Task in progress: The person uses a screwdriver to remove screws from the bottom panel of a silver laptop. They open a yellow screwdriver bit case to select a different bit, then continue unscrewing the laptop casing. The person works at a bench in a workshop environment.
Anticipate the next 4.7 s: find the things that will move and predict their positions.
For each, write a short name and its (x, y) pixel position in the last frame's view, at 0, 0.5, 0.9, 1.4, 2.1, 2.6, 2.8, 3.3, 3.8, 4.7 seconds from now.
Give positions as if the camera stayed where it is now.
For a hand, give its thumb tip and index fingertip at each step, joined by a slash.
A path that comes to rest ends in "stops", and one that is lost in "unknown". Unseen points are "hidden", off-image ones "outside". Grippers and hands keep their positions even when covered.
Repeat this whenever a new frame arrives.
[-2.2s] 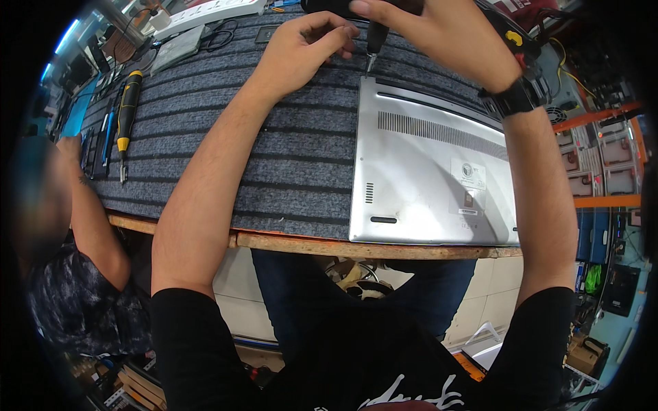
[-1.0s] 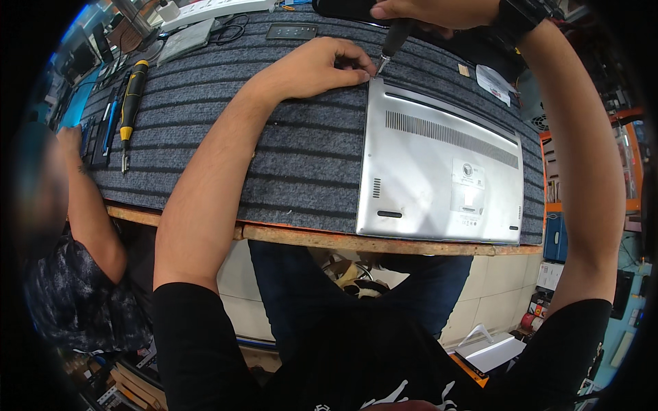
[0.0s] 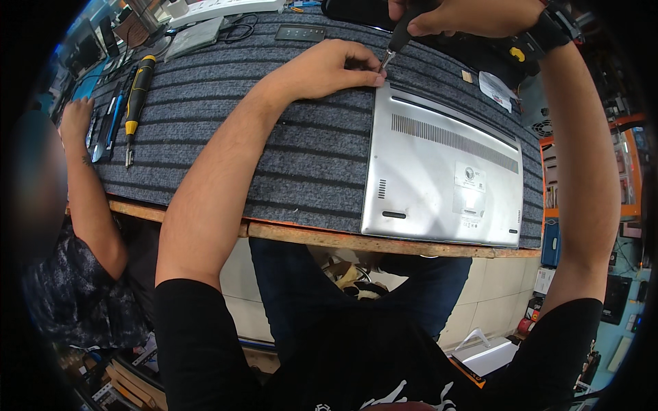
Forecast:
black-handled screwdriver: (401, 36) (519, 53) (528, 103) (524, 110) (526, 111) (527, 112) (540, 113) (554, 164) (554, 189) (552, 189)
left hand: (377, 82)/(375, 75) (300, 18)/(296, 15) (290, 26)/(293, 21) (288, 33)/(292, 26) (298, 36)/(293, 31) (298, 30)/(290, 26) (289, 12)/(285, 7) (272, 6)/(270, 1) (256, 7)/(253, 1) (253, 9)/(252, 2)
right hand: (419, 29)/(408, 14) (531, 66)/(526, 42) (537, 116)/(536, 99) (533, 125)/(532, 107) (536, 126)/(535, 107) (536, 126)/(535, 107) (542, 125)/(545, 107) (567, 165)/(569, 163) (561, 186)/(563, 184) (560, 187)/(562, 185)

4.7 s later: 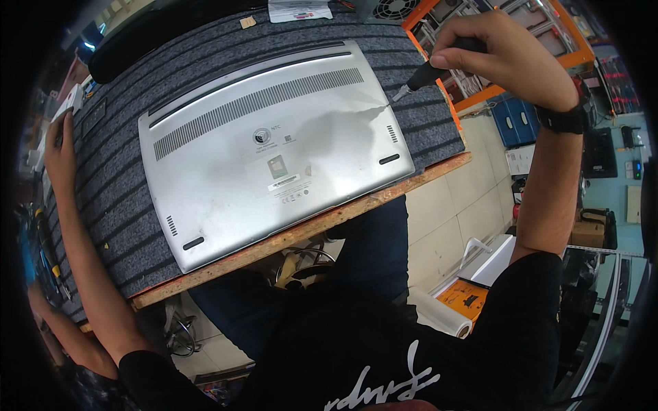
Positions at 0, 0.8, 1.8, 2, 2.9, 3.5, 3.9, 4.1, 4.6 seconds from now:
black-handled screwdriver: (429, 72) (428, 78) (432, 79) (430, 78) (431, 77) (432, 76) (374, 9) (247, 6) (147, 22)
tiny screw: hidden hidden hidden hidden hidden hidden (278, 66) (177, 81) (106, 88)
left hand: (68, 119)/(67, 111) (67, 118)/(67, 110) (69, 117)/(69, 109) (70, 116)/(70, 108) (71, 115)/(71, 106) (72, 113)/(72, 105) (138, 111)/(142, 94) (164, 120)/(169, 94) (104, 101)/(111, 88)
right hand: (437, 63)/(445, 59) (439, 67)/(434, 60) (434, 68)/(433, 63) (432, 70)/(429, 67) (441, 69)/(431, 58) (443, 80)/(433, 63) (393, 19)/outside (275, 9)/outside (156, 15)/outside

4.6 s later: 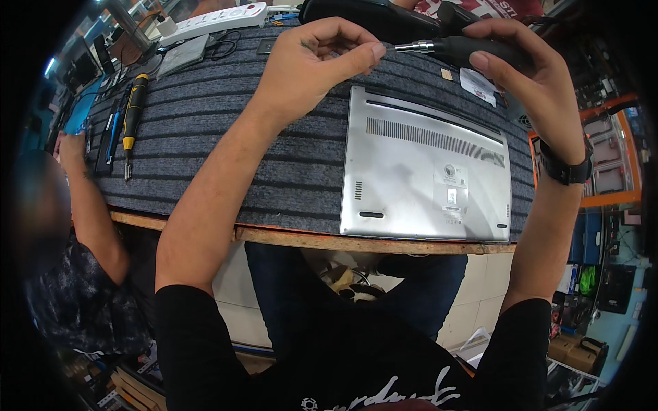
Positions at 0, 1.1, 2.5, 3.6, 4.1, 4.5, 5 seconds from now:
black-handled screwdriver: (458, 49) (517, 97) (349, 114) (336, 119) (341, 116) stops
left hand: (377, 55)/(376, 49) (294, 44)/(288, 41) (364, 120)/(391, 87) (371, 115)/(396, 83) (372, 116)/(397, 87) (372, 118)/(400, 95) (379, 119)/(404, 98)
right hand: (477, 61)/(470, 35) (533, 111)/(542, 76) (356, 113)/(354, 42) (337, 136)/(324, 65) (340, 122)/(341, 53) (340, 130)/(331, 60) (339, 130)/(336, 53)

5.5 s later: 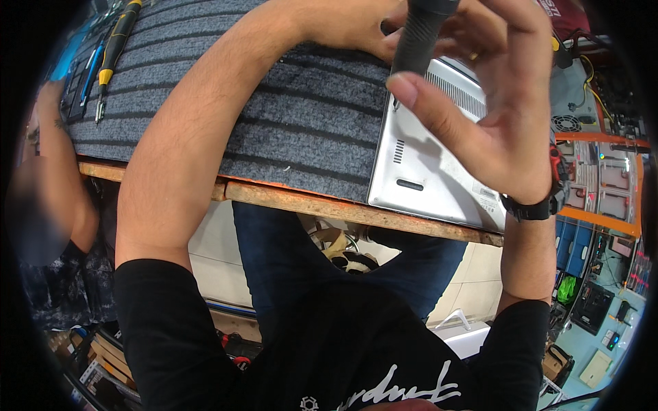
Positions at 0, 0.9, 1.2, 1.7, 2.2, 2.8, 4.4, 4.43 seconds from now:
black-handled screwdriver: (413, 49) (419, 81) (412, 82) (408, 71) (418, 80) (421, 66) (558, 103) (557, 100)
left hand: (433, 66)/(458, 54) (432, 71)/(454, 56) (424, 71)/(445, 55) (424, 73)/(442, 56) (424, 74)/(439, 56) (422, 71)/(434, 53) outside outside
right hand: (410, 72)/outside (490, 93)/(435, 17) (486, 90)/(431, 20) (488, 90)/(438, 31) (488, 86)/(441, 38) (489, 78)/(447, 39) (561, 116)/(567, 100) (561, 116)/(567, 99)

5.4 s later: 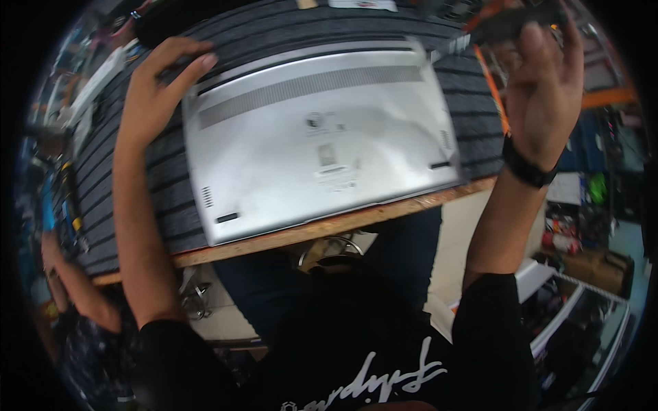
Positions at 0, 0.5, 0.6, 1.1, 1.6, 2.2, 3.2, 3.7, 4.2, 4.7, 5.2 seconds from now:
black-handled screwdriver: (493, 29) (527, 175) (522, 175) (519, 176) (515, 193) (520, 187) (506, 183) (509, 184) (516, 180) (514, 183) (512, 152)
left hand: (201, 61)/(201, 45) (221, 84)/(225, 59) (218, 82)/(221, 58) (216, 83)/(218, 58) (214, 85)/(216, 58) (214, 83)/(216, 57) (218, 80)/(223, 56) (222, 80)/(229, 55) (220, 79)/(228, 56) (224, 78)/(230, 55) (237, 80)/(242, 59)
right hand: (533, 42)/(542, 5) (532, 179)/(579, 163) (528, 180)/(577, 163) (521, 181)/(571, 164) (503, 202)/(568, 195) (524, 200)/(573, 181) (522, 196)/(517, 174) (526, 201)/(520, 174) (521, 195)/(519, 170) (524, 193)/(515, 169) (531, 178)/(535, 148)

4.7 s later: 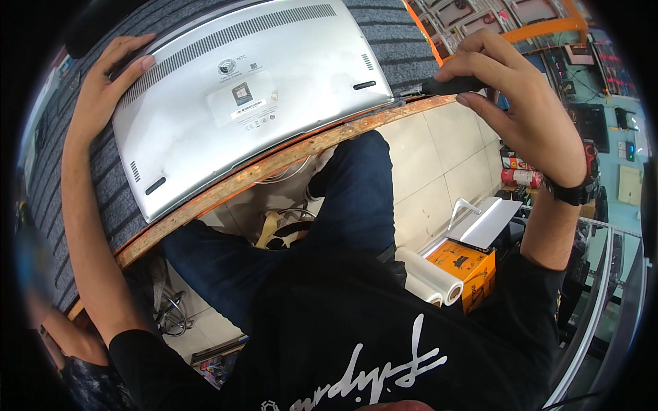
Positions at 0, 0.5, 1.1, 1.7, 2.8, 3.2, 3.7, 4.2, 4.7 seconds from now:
black-handled screwdriver: (450, 85) (432, 38) outside outside (441, 12) (470, 38) (391, 120) (393, 113) (375, 154)
tiny screw: hidden (326, 46) (167, 26) hidden hidden hidden hidden hidden hidden
left hand: (140, 65)/(146, 43) (148, 56)/(153, 36) (162, 40)/(172, 30) (72, 80)/(69, 79) (59, 91)/(56, 92) (66, 79)/(64, 78) (147, 71)/(144, 42) stops
right hand: (465, 96)/(446, 69) (462, 61)/(455, 26) outside (388, 6)/outside (458, 26)/(462, 5) (495, 45)/(512, 4) (391, 134)/(497, 95) (389, 127)/(479, 98) (373, 177)/(393, 156)

